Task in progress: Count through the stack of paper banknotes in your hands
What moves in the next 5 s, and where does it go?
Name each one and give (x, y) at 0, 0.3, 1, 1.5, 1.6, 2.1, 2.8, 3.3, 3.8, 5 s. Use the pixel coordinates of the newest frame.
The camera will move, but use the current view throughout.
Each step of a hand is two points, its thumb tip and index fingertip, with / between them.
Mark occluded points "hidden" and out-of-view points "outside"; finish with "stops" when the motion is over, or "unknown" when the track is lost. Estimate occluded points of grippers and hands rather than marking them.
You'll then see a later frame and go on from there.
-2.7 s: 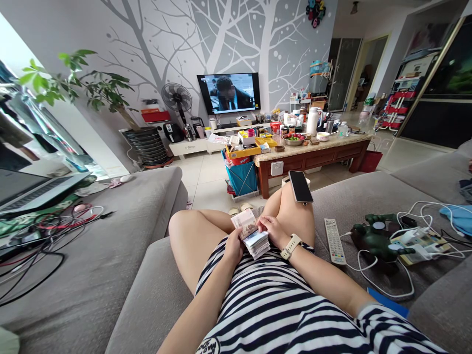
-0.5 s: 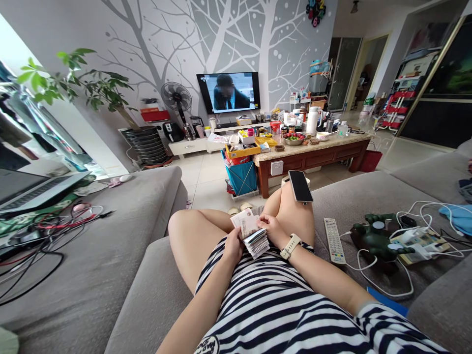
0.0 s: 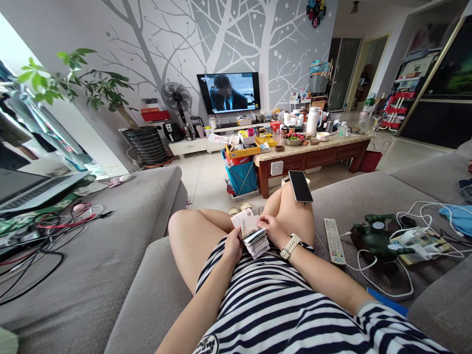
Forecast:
left hand: (241, 226)/(245, 222) (242, 227)/(245, 222) (247, 228)/(249, 224) (246, 226)/(250, 224) (246, 225)/(249, 225) (241, 225)/(245, 222) (243, 228)/(243, 232) (243, 229)/(241, 235) (244, 228)/(244, 227) (241, 226)/(244, 225)

